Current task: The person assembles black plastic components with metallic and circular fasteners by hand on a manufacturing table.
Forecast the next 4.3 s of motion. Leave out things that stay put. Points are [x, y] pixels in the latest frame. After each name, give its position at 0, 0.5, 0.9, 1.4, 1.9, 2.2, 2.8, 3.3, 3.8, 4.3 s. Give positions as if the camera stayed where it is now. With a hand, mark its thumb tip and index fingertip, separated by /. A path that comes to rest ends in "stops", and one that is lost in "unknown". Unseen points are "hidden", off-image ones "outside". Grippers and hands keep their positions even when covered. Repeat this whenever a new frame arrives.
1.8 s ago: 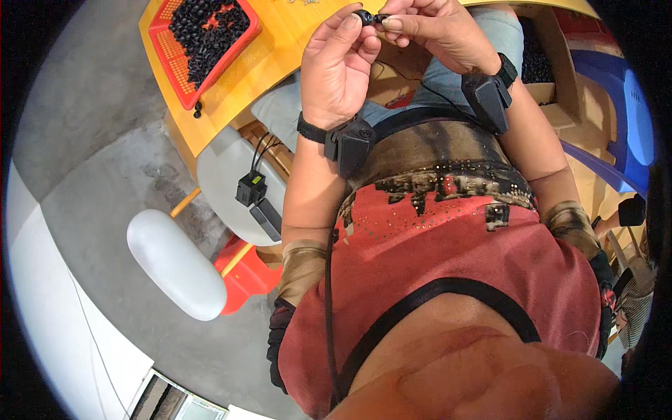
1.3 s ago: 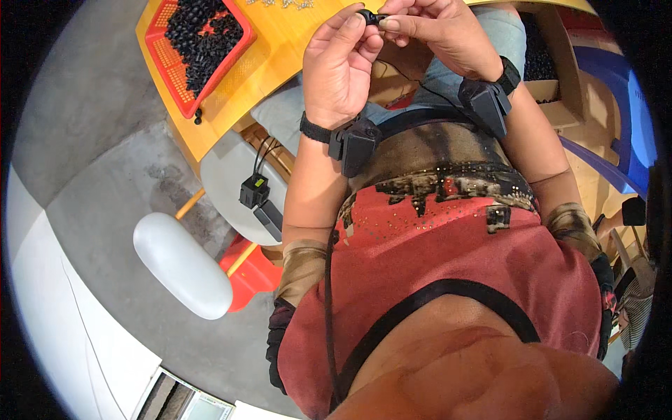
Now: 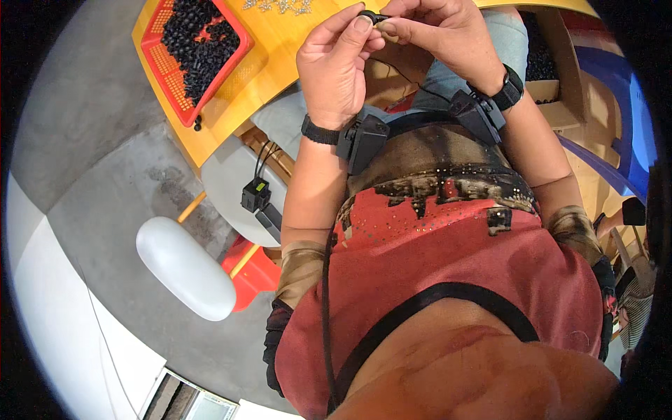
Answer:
rounded black plastic shell: [366, 16] [373, 19] [374, 27] [378, 33] [388, 41] [388, 51] [388, 60] [397, 68] [387, 67] [355, 38]
small black plastic insert: [381, 19] [388, 26] [387, 34] [390, 40] hidden hidden hidden hidden hidden hidden
left hand: [351, 27]/[352, 9] [364, 31]/[355, 8] [367, 36]/[365, 14] [361, 38]/[341, 4] [373, 41]/[366, 14] [376, 54]/[372, 21] [378, 65]/[378, 24] [384, 65]/[382, 20] [385, 67]/[375, 29] [346, 46]/[346, 15]
right hand: [386, 24]/[384, 15] [395, 35]/[392, 27] [390, 39]/[390, 29] [392, 53]/[355, 26] [404, 79]/[376, 61] [400, 83]/[380, 68] [404, 91]/[384, 71] [405, 89]/[385, 73] [400, 90]/[371, 70] [363, 61]/[333, 32]

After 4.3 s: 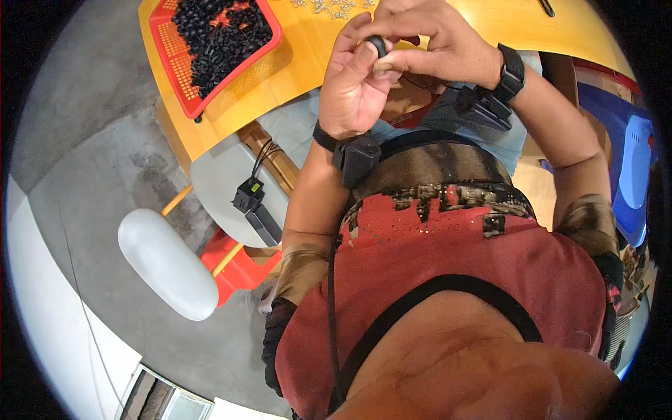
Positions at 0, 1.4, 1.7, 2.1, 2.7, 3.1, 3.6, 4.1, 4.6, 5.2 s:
rounded black plastic shell: [376, 45] [376, 30] [383, 29] [379, 31] [387, 29] [388, 28] [391, 28] [384, 31] [400, 47] [410, 63]
small black plastic insert: hidden [390, 31] [397, 30] [390, 31] [399, 30] [401, 28] [405, 31] [395, 36] [417, 56] hidden
left hand: [366, 51]/[367, 21] [366, 37]/[363, 21] [372, 36]/[369, 21] [368, 37]/[366, 23] [374, 36]/[375, 18] [377, 35]/[374, 17] [382, 38]/[380, 18] [377, 42]/[375, 20] [385, 53]/[362, 23] [398, 64]/[390, 35]
right hand: [382, 67]/[357, 36] [396, 37]/[387, 28] [405, 33]/[395, 26] [398, 32]/[387, 26] [409, 29]/[396, 24] [408, 34]/[398, 28] [408, 36]/[400, 30] [400, 40]/[397, 34] [417, 68]/[394, 41] [419, 90]/[397, 70]

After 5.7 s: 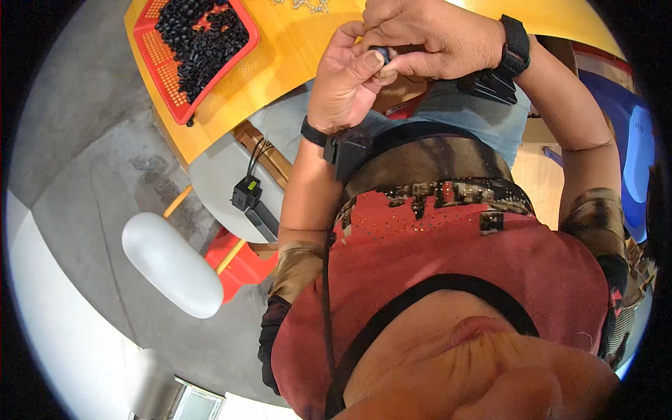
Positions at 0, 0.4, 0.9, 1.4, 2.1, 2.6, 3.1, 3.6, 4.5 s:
rounded black plastic shell: [380, 54] [385, 61] [388, 50] [359, 32] [352, 44] [362, 39] outside hidden hidden
left hand: [369, 57]/[364, 23] [369, 58]/[364, 33] [374, 51]/[368, 17] [344, 36]/[349, 16] [336, 46]/[343, 30] [345, 36]/[352, 23] [347, 34]/[350, 27] [345, 30]/[344, 25] [227, 75]/[227, 66]
right hand: [385, 74]/[363, 54] [395, 81]/[366, 64] [400, 67]/[375, 48] [372, 53]/[346, 33] [364, 62]/[344, 45] [368, 59]/[351, 40] outside outside outside

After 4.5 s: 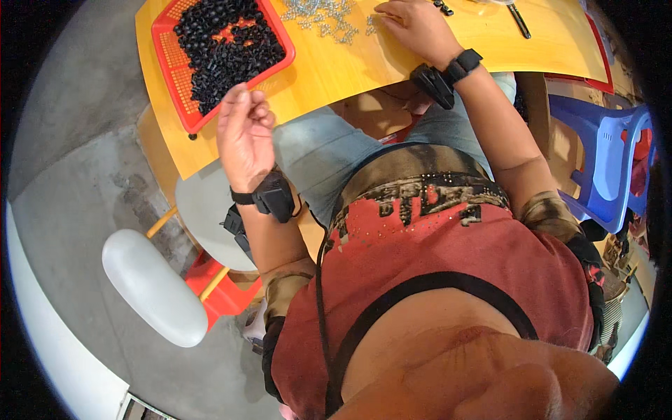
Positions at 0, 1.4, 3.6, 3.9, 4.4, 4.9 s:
rounded black plastic shell: hidden hidden [326, 31] [339, 32] [350, 33] [359, 37]
left hand: [243, 95]/[243, 87] [218, 40]/[219, 40] [306, 31]/[320, 27] [318, 34]/[330, 26] [339, 41]/[338, 25] [342, 41]/[345, 28]
right hand: [378, 21]/[381, 16] [395, 22]/[395, 18] [362, 38]/[363, 37] [377, 42]/[377, 37] [377, 43]/[379, 37] [384, 37]/[382, 32]

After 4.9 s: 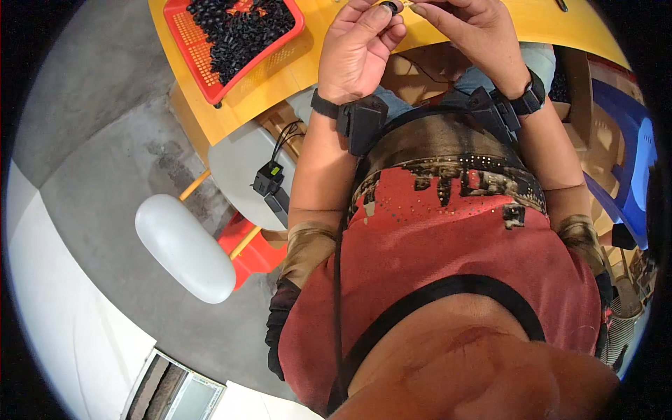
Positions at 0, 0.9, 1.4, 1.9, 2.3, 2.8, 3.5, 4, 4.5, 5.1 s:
rounded black plastic shell: [388, 7] [386, 10] [388, 8] [382, 13] [379, 15] [382, 11] [383, 12] [390, 14] [398, 17] [401, 18]
small silver metal fastener: [408, 4] [393, 10] [389, 13] [385, 15] [382, 17] [386, 13] [385, 13] [393, 14] [402, 18] hidden
left hand: [369, 12]/outside [371, 14]/outside [368, 10]/outside [362, 12]/[371, 4] [361, 13]/[369, 5] [363, 12]/[372, 3] [363, 12]/[372, 2] [370, 15]/[377, 3] [372, 28]/[381, 9] [380, 23]/[387, 4]
right hand: [416, 9]/[414, 3] [424, 23]/outside [414, 27]/[403, 5] [484, 7]/[487, 6] outside outside outside outside [422, 14]/[416, 2] [424, 23]/[418, 16]

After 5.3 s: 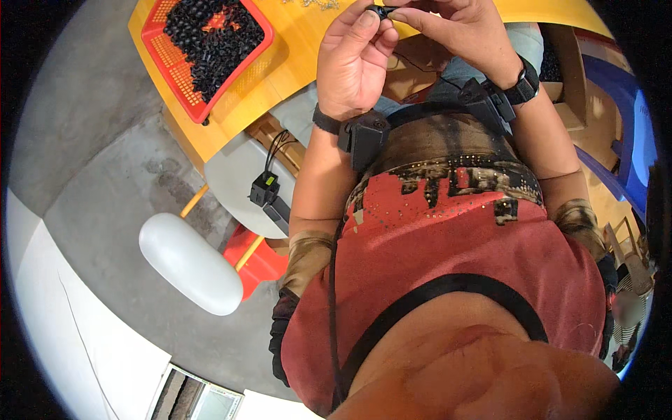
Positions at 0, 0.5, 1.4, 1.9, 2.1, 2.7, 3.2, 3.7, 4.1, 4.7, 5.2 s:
rounded black plastic shell: [375, 13] [370, 14] [377, 21] [374, 22] [374, 22] [371, 18] [373, 17] [371, 23] [386, 25] [396, 42] [397, 53]
small black plastic insert: [388, 10] [383, 14] [392, 22] [390, 23] [390, 23] [388, 19] [386, 18] [387, 28] [400, 32] [408, 52] hidden
left hand: [356, 22]/outside [361, 25]/[360, 5] [362, 47]/[359, 22] [357, 34]/[358, 11] [357, 34]/[358, 11] [351, 28]/[353, 7] [356, 30]/[356, 8] [360, 37]/[353, 14] [372, 56]/[366, 32] [388, 47]/[357, 11] [388, 58]/[378, 16]
right hand: [396, 15]/[391, 7] [411, 21]/[403, 12] [397, 27]/[384, 18] [400, 24]/[385, 15] [401, 22]/[385, 15] [413, 25]/[399, 16] [395, 25]/[384, 19] [391, 33]/[387, 23] [402, 43]/[397, 26] [408, 66]/[373, 38] [417, 80]/[391, 67]

